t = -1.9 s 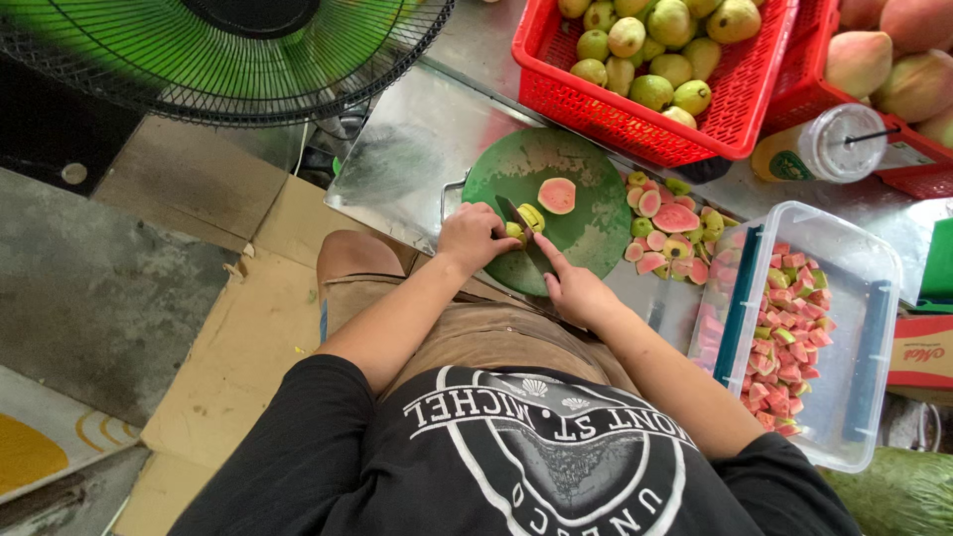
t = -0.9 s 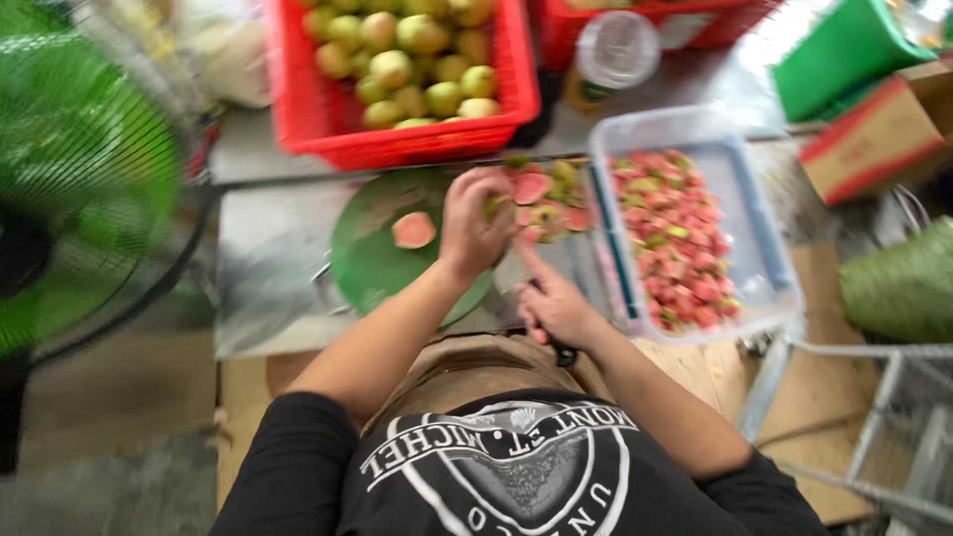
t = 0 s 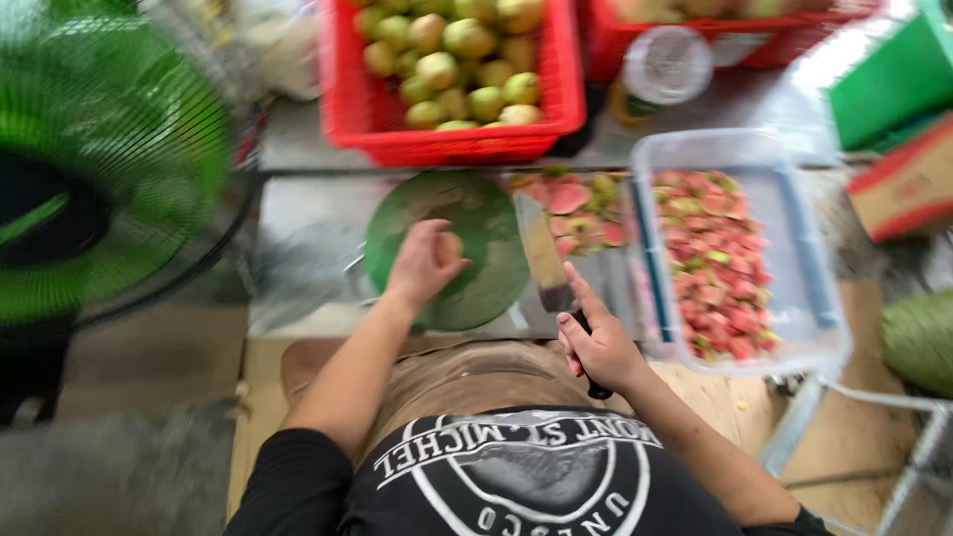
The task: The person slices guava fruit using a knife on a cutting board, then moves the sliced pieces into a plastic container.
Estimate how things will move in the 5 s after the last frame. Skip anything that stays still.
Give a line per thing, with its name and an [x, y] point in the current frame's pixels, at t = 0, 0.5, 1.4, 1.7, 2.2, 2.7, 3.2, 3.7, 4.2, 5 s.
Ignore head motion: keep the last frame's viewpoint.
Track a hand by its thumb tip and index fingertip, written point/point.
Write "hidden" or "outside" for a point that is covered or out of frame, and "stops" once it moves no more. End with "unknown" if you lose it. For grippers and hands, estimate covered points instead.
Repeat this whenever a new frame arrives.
kitchen knife with black handle: [557, 292] [492, 287] [450, 274] [452, 289] [497, 278] [480, 278] [463, 266] [451, 272] [451, 284] [497, 297]
pink-fleshed guava half: [445, 247] [427, 268] [425, 270] [428, 269] [437, 263] [439, 256] [433, 258] [434, 256] [434, 257] [469, 247]
left hand: [463, 262]/[444, 228] [445, 291]/[403, 264] [427, 288]/[408, 272] [424, 288]/[411, 278] [421, 280]/[447, 248] [443, 272]/[428, 251] [433, 277]/[415, 252] [434, 274]/[420, 260] [431, 275]/[415, 267] [478, 237]/[476, 230]
right hand: [566, 318]/[577, 263] [505, 310]/[490, 264] [477, 301]/[449, 263] [477, 309]/[447, 269] [499, 295]/[490, 244] [499, 301]/[475, 258] [480, 288]/[459, 244] [467, 289]/[447, 248] [471, 304]/[448, 264] [495, 301]/[488, 265]

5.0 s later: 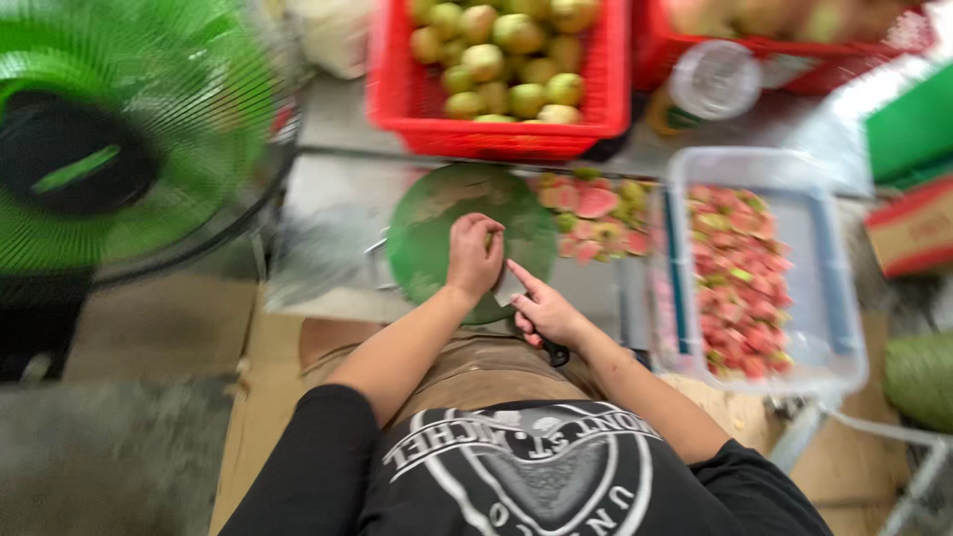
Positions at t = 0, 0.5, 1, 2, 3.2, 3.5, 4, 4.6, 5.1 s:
kitchen knife with black handle: [514, 295] [820, 320] [773, 344] [795, 356] [508, 255] [500, 242] [525, 256] [513, 242] [526, 240]
pink-fleshed guava half: [490, 243] [714, 200] hidden hidden hidden hidden hidden hidden hidden
left hand: [499, 233]/[499, 227] [742, 165]/[741, 140] [465, 131]/[454, 138] [517, 114]/[533, 80] [478, 249]/[452, 218] [473, 246]/[452, 212] [469, 256]/[466, 207] [466, 238]/[450, 204] [474, 225]/[457, 196]
right hand: [511, 298]/[507, 262] [813, 326]/[867, 296] [755, 366]/[804, 326] [785, 374]/[834, 345] [523, 296]/[511, 247] [515, 286]/[503, 238] [528, 274]/[516, 228] [528, 270]/[516, 222] [535, 277]/[532, 229]

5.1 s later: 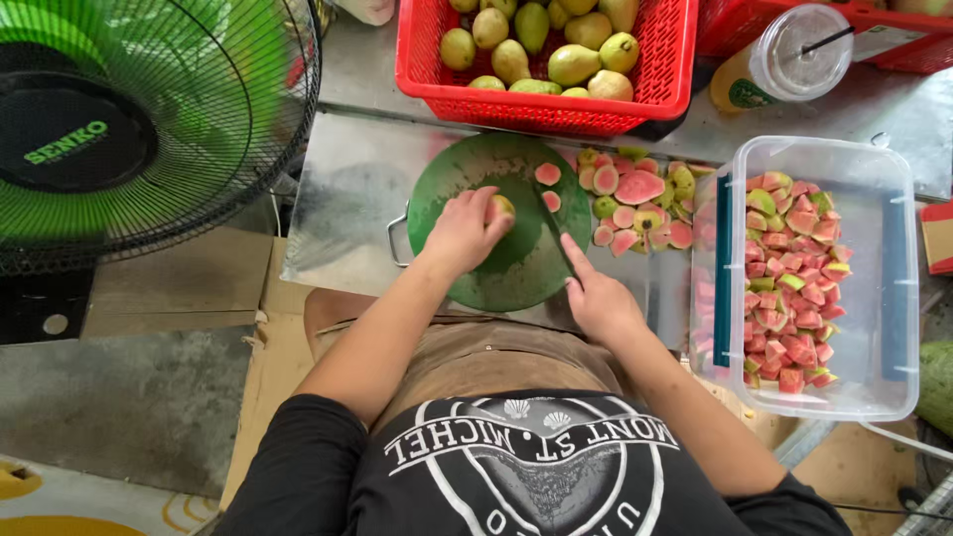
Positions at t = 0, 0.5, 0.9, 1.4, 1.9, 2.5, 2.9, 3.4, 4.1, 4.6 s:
kitchen knife with black handle: [563, 246] [563, 270] [582, 305] [585, 237] [604, 250] [674, 310] [576, 268] [511, 236] [503, 241] [516, 236]
whole green guava: [497, 211] [505, 230] [513, 237] [521, 254] [481, 221] [481, 221] [481, 221] [469, 215] [460, 219] [458, 239]
small guava end slice: [546, 174] [546, 174] [546, 174] [546, 174] [546, 174] [585, 168] hidden hidden hidden hidden
small guava end slice: [551, 201] [554, 186] [554, 186] [554, 186] [554, 186] [573, 196] hidden hidden hidden hidden
left hand: [508, 225]/[492, 192] [516, 254]/[510, 211] [517, 281]/[522, 216] [524, 293]/[532, 241] [601, 304]/[616, 248] [614, 191]/[579, 158] [466, 184]/[454, 172] [472, 219]/[456, 220] [468, 225]/[458, 233] [459, 226]/[453, 226]
right hand: [569, 286]/[570, 235] [579, 315]/[561, 277] [602, 347]/[574, 312] [590, 268]/[589, 222] [606, 289]/[650, 237] [668, 345]/[712, 301] [595, 297]/[590, 272] [527, 262]/[540, 256] [523, 270]/[535, 261] [520, 252]/[522, 216]

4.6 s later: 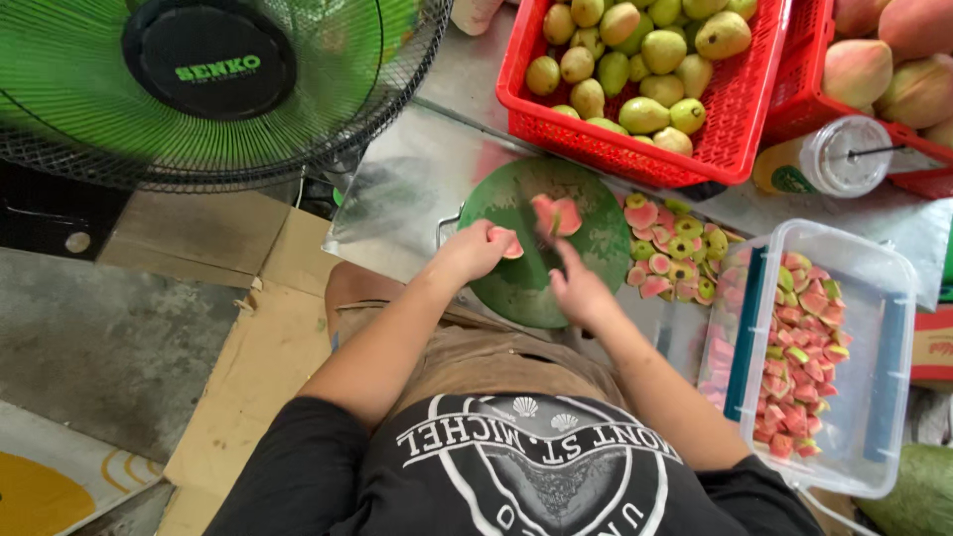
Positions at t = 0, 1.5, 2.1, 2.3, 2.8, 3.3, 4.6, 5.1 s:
kitchen knife with black handle: [554, 256] [537, 264] [578, 279] [560, 284] [547, 268] [560, 278] [939, 519] [623, 307]
whole green guava: [508, 244] [529, 244] [534, 239] [526, 245] [529, 249] [528, 250] hidden hidden
thick pink guava slice: [546, 214] [571, 206] [571, 206] [571, 206] [571, 206] [571, 206] hidden hidden
left hand: [506, 233]/[495, 232] [516, 262]/[503, 252] [536, 266]/[530, 230] [524, 268]/[510, 228] [516, 267]/[504, 239] [517, 267]/[502, 243] [675, 194]/[680, 166] [538, 252]/[557, 230]
right hand: [555, 272]/[563, 239] [552, 305]/[544, 258] [587, 311]/[590, 261] [574, 313]/[567, 264] [569, 308]/[558, 258] [574, 319]/[573, 270] [934, 534]/outside [618, 341]/[635, 291]

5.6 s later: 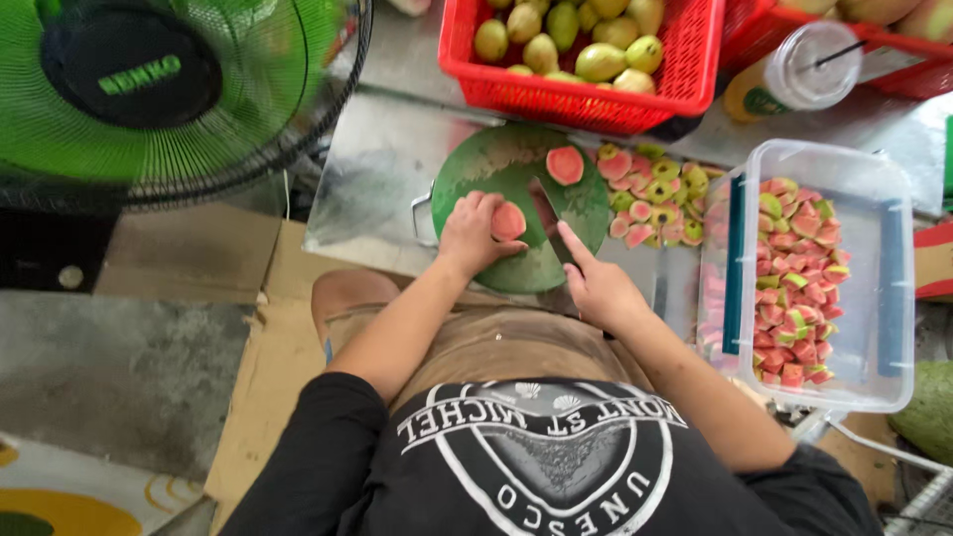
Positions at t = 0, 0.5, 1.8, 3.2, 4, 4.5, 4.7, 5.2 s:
kitchen knife with black handle: [561, 246] [567, 245] [541, 235] [588, 235] [571, 243] [529, 226] [525, 219] [518, 230]
thick pink guava slice: [506, 222] [516, 254] [512, 226] [521, 232] [523, 228] [516, 222] [515, 222] [522, 225]
left hand: [519, 245]/[500, 203] [510, 283]/[487, 232] [513, 251]/[493, 222] [509, 244]/[534, 234] [502, 255]/[506, 205] [515, 247]/[498, 216] [514, 251]/[496, 217] [517, 246]/[498, 228]
right hand: [568, 272]/[565, 221] [572, 272]/[572, 218] [557, 269]/[548, 220] [586, 255]/[601, 205] [565, 275]/[560, 228] [551, 272]/[537, 225] [540, 258]/[527, 207] [539, 268]/[526, 220]

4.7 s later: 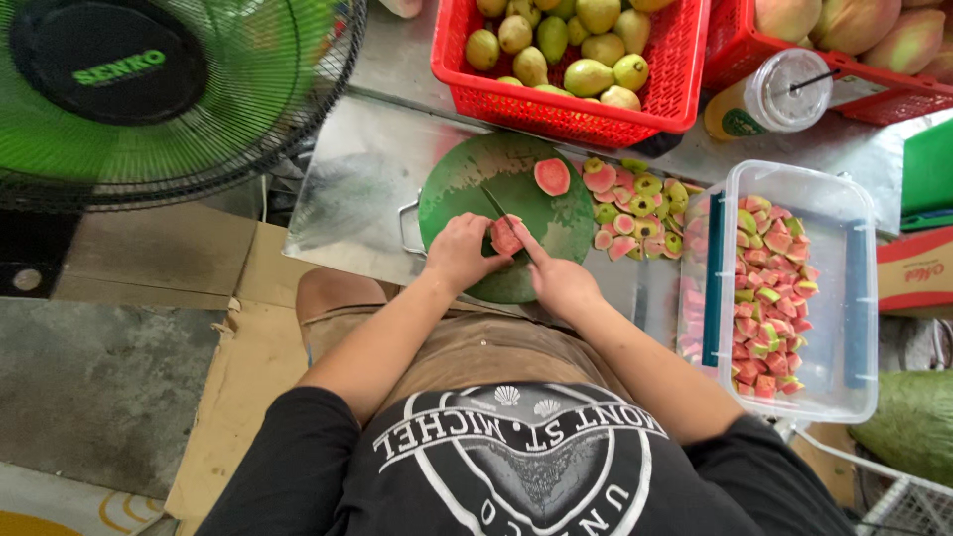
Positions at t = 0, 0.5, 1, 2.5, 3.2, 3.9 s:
kitchen knife with black handle: [517, 232] [509, 243] [541, 276] [639, 279] [550, 234] [561, 238]
pink-fleshed guava half: [551, 176] [551, 176] [551, 176] [536, 212] [524, 215] [525, 218]
left hand: [505, 263]/[488, 229] [508, 259]/[489, 239] [542, 260]/[521, 202] [514, 222]/[532, 211] [517, 231]/[507, 215] [511, 237]/[510, 208]
right hand: [531, 272]/[519, 220] [528, 281]/[518, 233] [548, 289]/[550, 251] [646, 324]/[652, 281] [561, 263]/[552, 216] [571, 276]/[568, 227]

